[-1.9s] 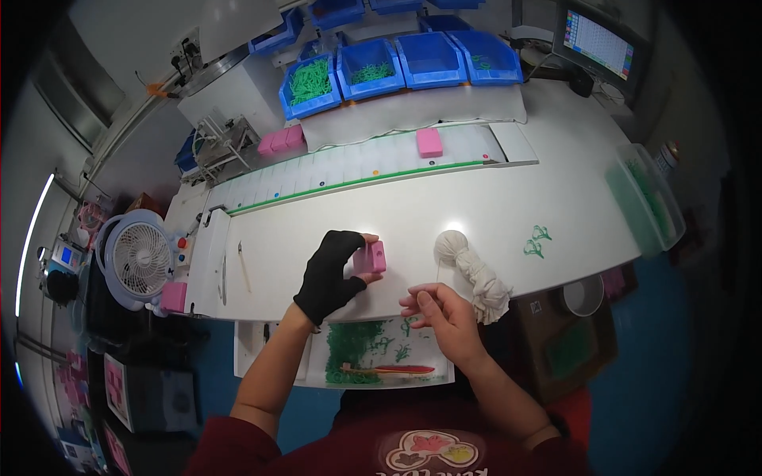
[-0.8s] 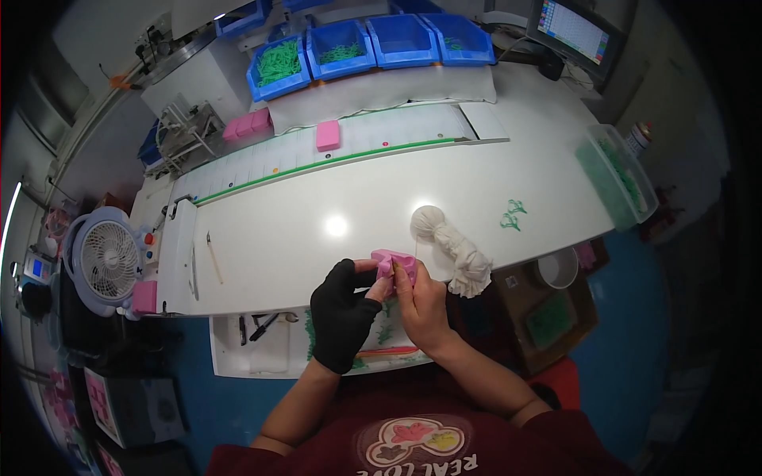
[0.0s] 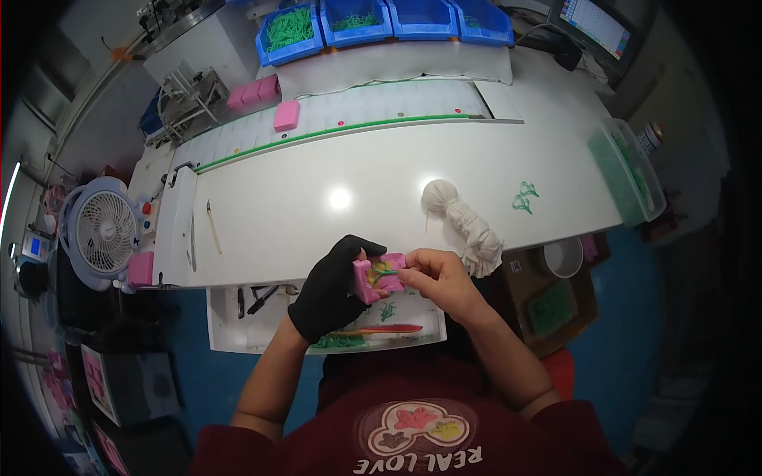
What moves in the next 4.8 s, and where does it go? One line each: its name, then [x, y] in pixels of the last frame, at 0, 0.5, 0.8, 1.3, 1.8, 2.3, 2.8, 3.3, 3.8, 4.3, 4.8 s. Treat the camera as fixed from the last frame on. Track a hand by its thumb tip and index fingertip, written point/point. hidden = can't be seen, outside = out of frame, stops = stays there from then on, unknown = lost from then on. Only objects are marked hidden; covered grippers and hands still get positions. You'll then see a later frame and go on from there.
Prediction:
pink silicone mold: [380, 277] [379, 291] [346, 285] [341, 290] [344, 289] [336, 269] [342, 265] [348, 268] [322, 246] stops
green wax jewelry pattern: [382, 274] [382, 280] [351, 279] [365, 294] [362, 287] [353, 263] [358, 261] [363, 261] [380, 254] [388, 256] [381, 269]
left hand: [387, 295]/[372, 258] [377, 303]/[364, 279] [351, 300]/[332, 273] [303, 301]/[364, 260] [336, 313]/[356, 263] [332, 292]/[339, 240] [343, 274]/[345, 241] [348, 275]/[349, 246] [336, 246]/[304, 230] [330, 246]/[325, 236] [384, 291]/[376, 259]
right hand: [399, 272]/[397, 277] [397, 287]/[399, 286] [391, 297]/[383, 279] [380, 286]/[371, 284] [382, 278]/[382, 278] [361, 274]/[370, 262] [367, 256]/[379, 260] [371, 268]/[384, 269] [397, 246]/[398, 260] [403, 251]/[403, 265] [396, 264]/[396, 275]

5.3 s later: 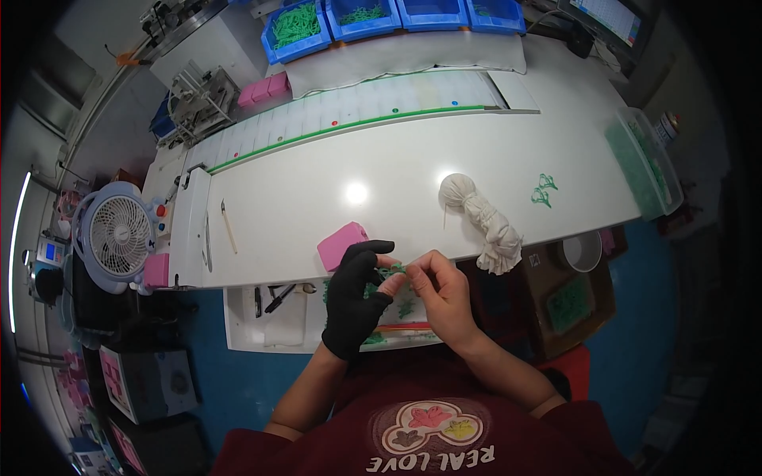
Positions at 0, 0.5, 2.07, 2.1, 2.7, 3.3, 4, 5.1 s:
green wax jewelry pattern: [396, 270] [392, 274] [380, 289] [379, 289] [380, 292] [382, 294] [387, 299] [389, 301]
left hand: [399, 281]/[393, 266] [394, 280]/[392, 270] [380, 292]/[380, 285] [381, 292]/[380, 286] [380, 295]/[381, 290] [382, 296]/[383, 289] [389, 305]/[388, 294] [388, 305]/[388, 295]
right hand: [409, 268]/[411, 277] [408, 274]/[415, 275] [440, 220]/[436, 216] [440, 219]/[435, 214] [442, 213]/[440, 208] [417, 263]/[410, 253] [405, 295]/[404, 287] [402, 293]/[401, 288]

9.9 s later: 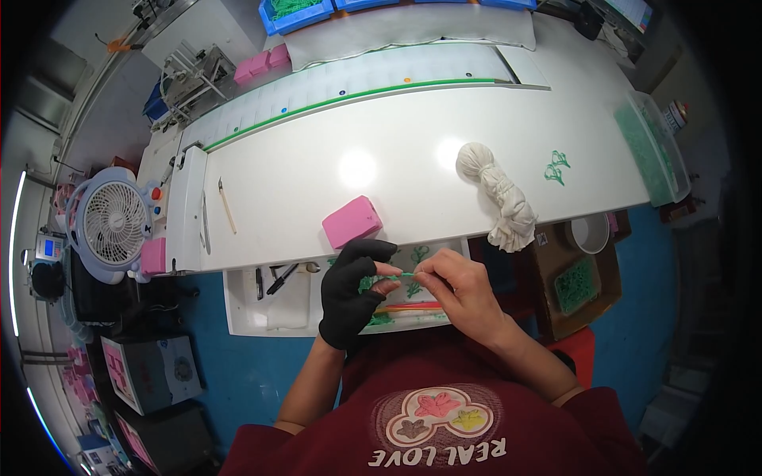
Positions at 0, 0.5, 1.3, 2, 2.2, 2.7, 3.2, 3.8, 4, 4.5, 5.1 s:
green wax jewelry pattern: [399, 276] [400, 278] [401, 279] [403, 278] [405, 283] [404, 303] [397, 317] stops
left hand: [400, 286]/[395, 272] [400, 291]/[401, 275] [399, 291]/[396, 275] [394, 290]/[387, 279] [395, 295]/[390, 282] [392, 321]/[382, 300] [393, 327]/[391, 311] [391, 326]/[392, 312] [394, 328]/[392, 310] [398, 332]/[393, 311] [393, 324]/[396, 311]
right hand: [422, 276]/[423, 275] [422, 276]/[422, 273] [425, 276]/[425, 274] [427, 277]/[427, 275] [428, 281]/[429, 280] [430, 304]/[431, 300] [421, 318]/[418, 310] [419, 319]/[417, 311] [422, 318]/[420, 311] [420, 315]/[422, 313] [428, 303]/[425, 297]

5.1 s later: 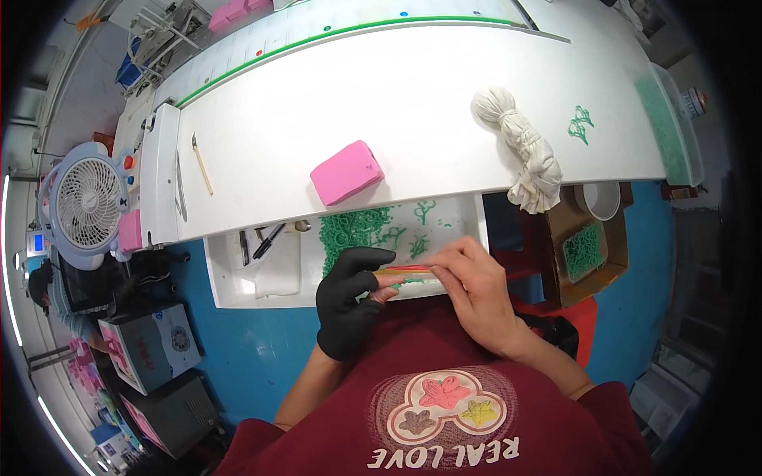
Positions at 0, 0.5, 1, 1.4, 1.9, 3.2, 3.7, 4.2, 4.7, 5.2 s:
left hand: [396, 293]/[400, 278] [401, 295]/[386, 290] [404, 297]/[387, 291] [404, 297]/[390, 290] [404, 296]/[389, 292] [404, 299]/[393, 291] [409, 297]/[394, 293] [405, 294]/[404, 287] [390, 284]/[390, 272] [393, 282]/[393, 266]
right hand: [437, 269]/[434, 262] [425, 290]/[418, 276] [422, 295]/[413, 280] [422, 295]/[413, 280] [422, 296]/[411, 282] [421, 297]/[412, 285] [425, 299]/[425, 290] [435, 286]/[447, 280] [418, 289]/[426, 274] [418, 283]/[427, 275]

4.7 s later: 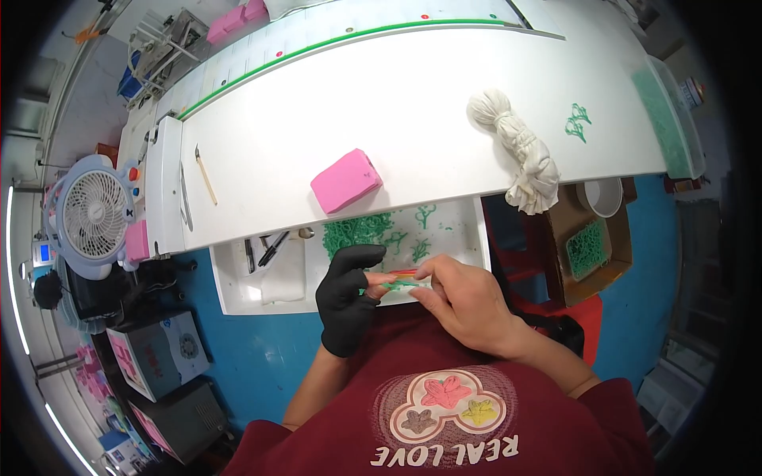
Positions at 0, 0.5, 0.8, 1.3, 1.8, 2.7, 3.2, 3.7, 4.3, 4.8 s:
left hand: [392, 288]/[392, 276] [395, 286]/[395, 270] [388, 282]/[387, 256] [394, 288]/[395, 273] [392, 286]/[395, 274] [393, 280]/[392, 265] [393, 289]/[392, 277] [393, 288]/[393, 276] [395, 295]/[389, 273] [395, 296]/[394, 281]
right hand: [419, 293]/[427, 277] [419, 287]/[427, 278] [426, 277]/[426, 282] [425, 276]/[428, 284] [423, 281]/[427, 284] [424, 279]/[428, 280] [421, 287]/[431, 284] stops

